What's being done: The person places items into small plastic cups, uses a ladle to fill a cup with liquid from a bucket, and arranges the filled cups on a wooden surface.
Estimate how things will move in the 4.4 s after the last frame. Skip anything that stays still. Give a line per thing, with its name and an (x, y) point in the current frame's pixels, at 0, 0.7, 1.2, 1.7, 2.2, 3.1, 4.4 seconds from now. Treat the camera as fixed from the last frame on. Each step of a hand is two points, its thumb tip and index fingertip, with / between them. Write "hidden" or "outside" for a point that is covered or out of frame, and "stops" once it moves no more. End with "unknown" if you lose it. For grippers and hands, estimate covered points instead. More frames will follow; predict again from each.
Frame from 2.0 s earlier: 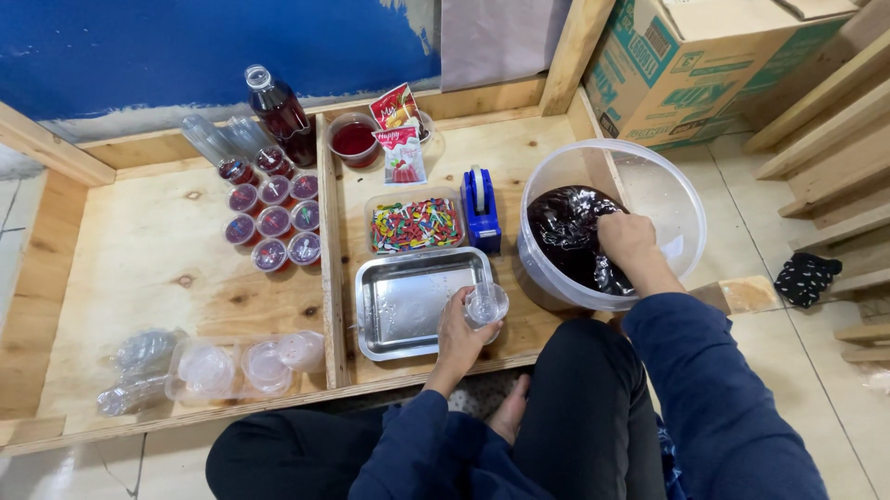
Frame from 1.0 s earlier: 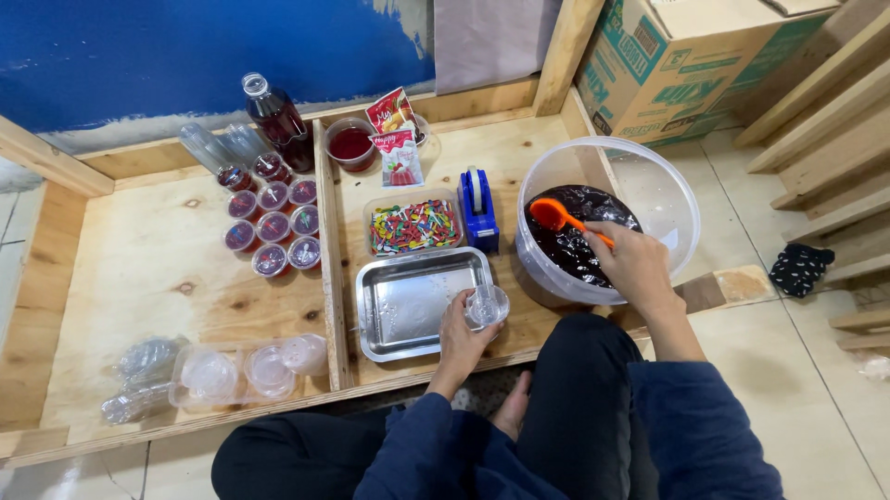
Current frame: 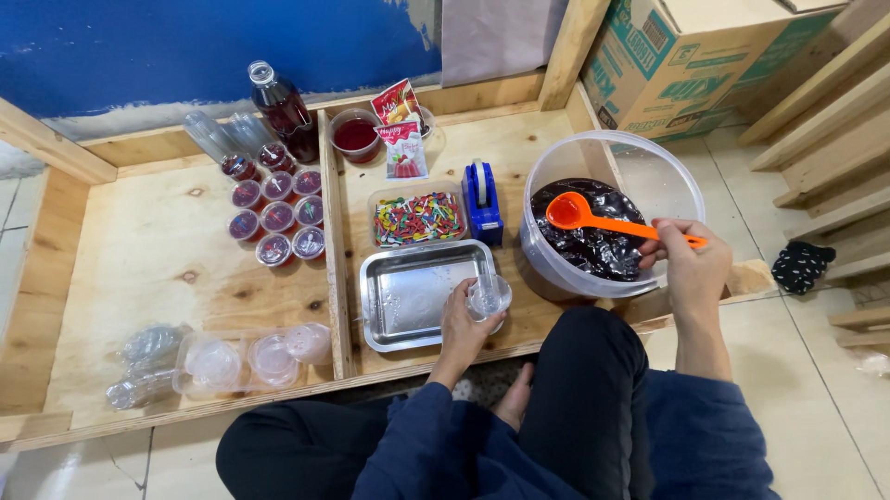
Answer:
orange plastic ladle: (606, 222) (547, 251) (515, 267) (518, 272) (608, 226) (615, 239) (525, 268)
small clear plastic cup: (488, 296) (476, 268) (465, 274) (482, 275) (504, 265) (493, 269) (484, 270)
left hand: (505, 316)/(474, 280) (496, 284)/(463, 251) (488, 291)/(453, 259) (502, 290)/(467, 258) (523, 282)/(492, 249) (511, 285)/(480, 253) (505, 287)/(470, 254)
right hand: (660, 226)/(654, 223) (618, 256)/(607, 258) (560, 285)/(556, 280) (560, 317)/(555, 305) (666, 270)/(659, 263) (698, 248)/(682, 254) (568, 314)/(562, 299)

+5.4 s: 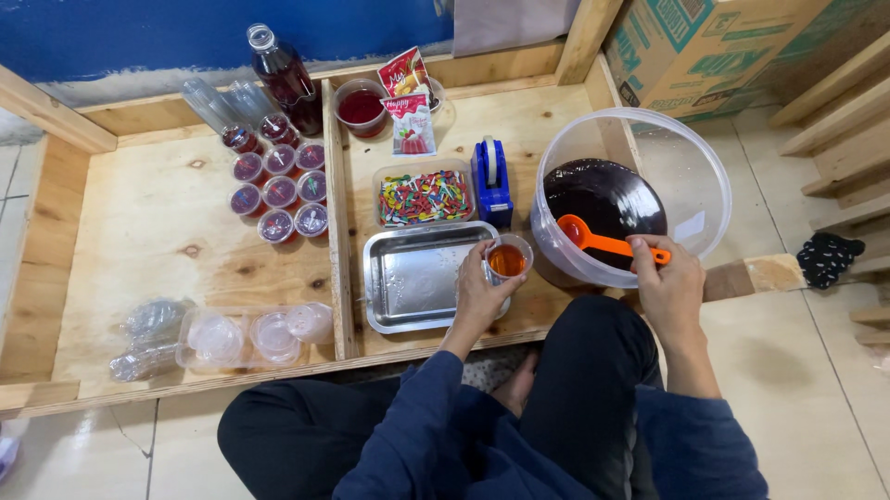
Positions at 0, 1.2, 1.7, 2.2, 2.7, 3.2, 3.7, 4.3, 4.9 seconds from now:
orange plastic ladle: (602, 242) (558, 261) (543, 259) (576, 251) (604, 237) (621, 236) (618, 246) (525, 265) (519, 266)
small clear plastic cup: (506, 260) (488, 260) (486, 261) (497, 251) (500, 258) (502, 259) (506, 258) (477, 264) (473, 264)
left hand: (525, 277)/(492, 242) (512, 276)/(480, 240) (504, 278)/(473, 245) (516, 270)/(484, 234) (519, 278)/(485, 239) (519, 278)/(487, 242) (524, 276)/(493, 240) (500, 281)/(464, 243) (491, 282)/(460, 248)
right hand: (638, 241)/(630, 240) (633, 279)/(622, 271) (602, 315)/(595, 304) (634, 318)/(633, 306) (632, 243)/(633, 242) (702, 241)/(684, 241) (725, 264)/(708, 264) (579, 299)/(571, 292) (573, 333)/(570, 323)

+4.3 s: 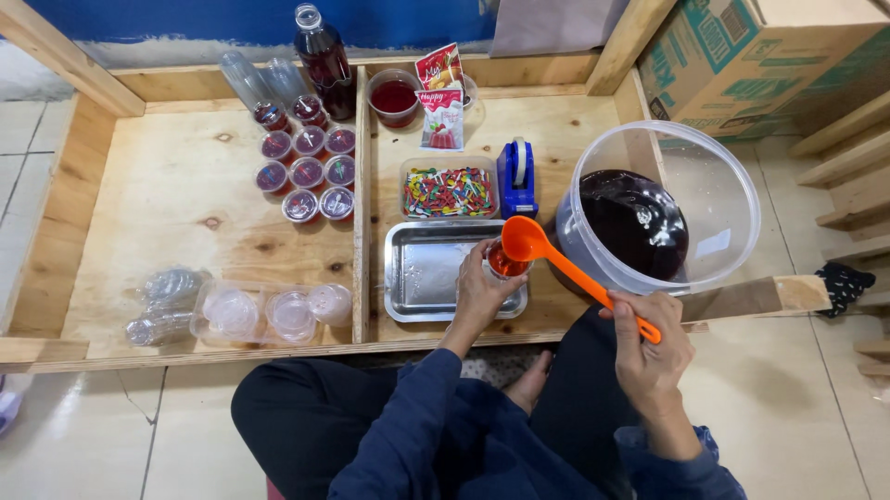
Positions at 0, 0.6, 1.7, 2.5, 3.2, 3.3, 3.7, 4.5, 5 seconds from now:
orange plastic ladle: (563, 264) (558, 264) (523, 270) (505, 266) (511, 272) stops
small clear plastic cup: (505, 261) (502, 261) (479, 265) (449, 280) (462, 282) stops
left hand: (528, 279)/(493, 240) (518, 280)/(489, 244) (496, 281)/(465, 249) (468, 296)/(433, 266) (478, 296)/(448, 264) (478, 296)/(449, 264) (474, 295)/(447, 264) (453, 309)/(432, 268) (310, 326)/(311, 303)
right hand: (617, 300)/(609, 293) (611, 333)/(607, 323) (552, 340)/(551, 327) (504, 315)/(514, 303) (490, 277)/(479, 262) (486, 276)/(475, 262) (482, 283)/(474, 267) (478, 281)/(469, 265) (373, 339)/(354, 333)

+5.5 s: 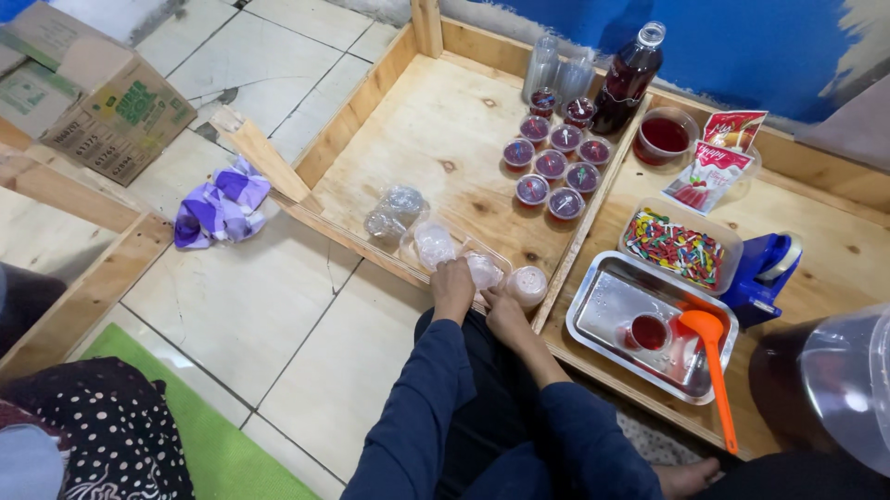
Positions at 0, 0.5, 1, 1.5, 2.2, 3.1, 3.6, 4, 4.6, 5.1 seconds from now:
clear round plastic lid: hidden hidden hidden (464, 271) (647, 320) stops
left hand: (463, 272)/(464, 268) (466, 271)/(465, 271) (472, 272)/(469, 270) (471, 260)/(463, 259) (623, 320)/(616, 314) (667, 349)/(652, 303) (647, 346)/(644, 307) (645, 346)/(642, 309) (647, 343)/(648, 308) (647, 344)/(650, 311)
right hand: (488, 305)/(476, 291) (487, 304)/(471, 293) (492, 306)/(475, 292) (505, 323)/(488, 305) (685, 337)/(682, 313) (677, 339)/(674, 320) (666, 335)/(664, 321) stops

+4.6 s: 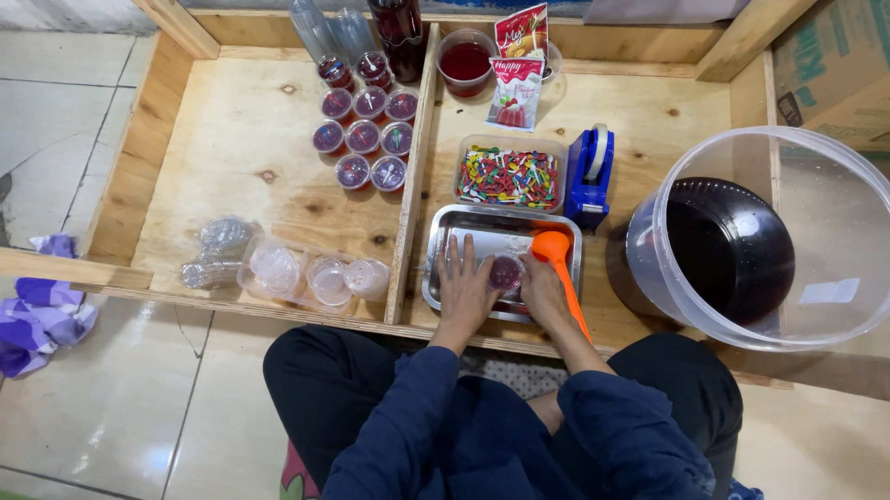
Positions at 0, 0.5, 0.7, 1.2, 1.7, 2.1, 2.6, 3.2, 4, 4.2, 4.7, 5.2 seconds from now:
left hand: (502, 291)/(492, 256) (503, 291)/(495, 258) (504, 290)/(497, 259) (502, 287)/(502, 258) (501, 294)/(494, 255) (501, 293)/(495, 256) (499, 292)/(495, 257) (491, 290)/(487, 264) (494, 292)/(489, 263) (486, 282)/(492, 262) (493, 292)/(482, 265) (496, 293)/(484, 261)
right hand: (521, 273)/(519, 257) (521, 273)/(519, 257) (521, 274)/(518, 256) (528, 267)/(506, 234) (514, 290)/(511, 254) (509, 293)/(511, 255) (510, 293)/(512, 256) (514, 290)/(518, 261) (504, 297)/(509, 256) (503, 296)/(512, 257) (523, 278)/(512, 254) (516, 290)/(500, 256)

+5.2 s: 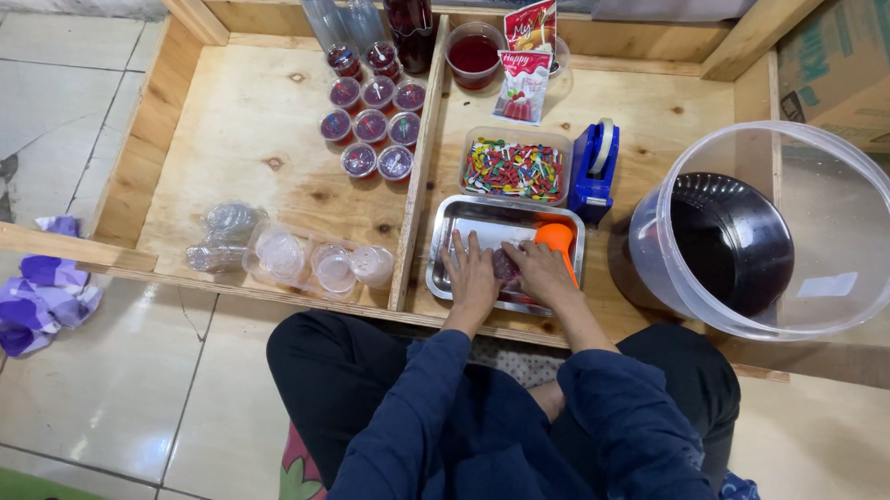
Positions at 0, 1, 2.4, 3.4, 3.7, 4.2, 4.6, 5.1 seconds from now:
left hand: (500, 282)/(489, 250) (490, 276)/(489, 251) (488, 279)/(485, 252) (494, 269)/(496, 246) (494, 276)/(492, 248) (494, 275)/(495, 246) stops
right hand: (520, 279)/(504, 245) (517, 278)/(524, 243) (500, 280)/(522, 238) (507, 277)/(519, 243) (511, 278)/(519, 241) (502, 283)/(505, 242) (499, 282)/(506, 240) (500, 277)/(506, 237)

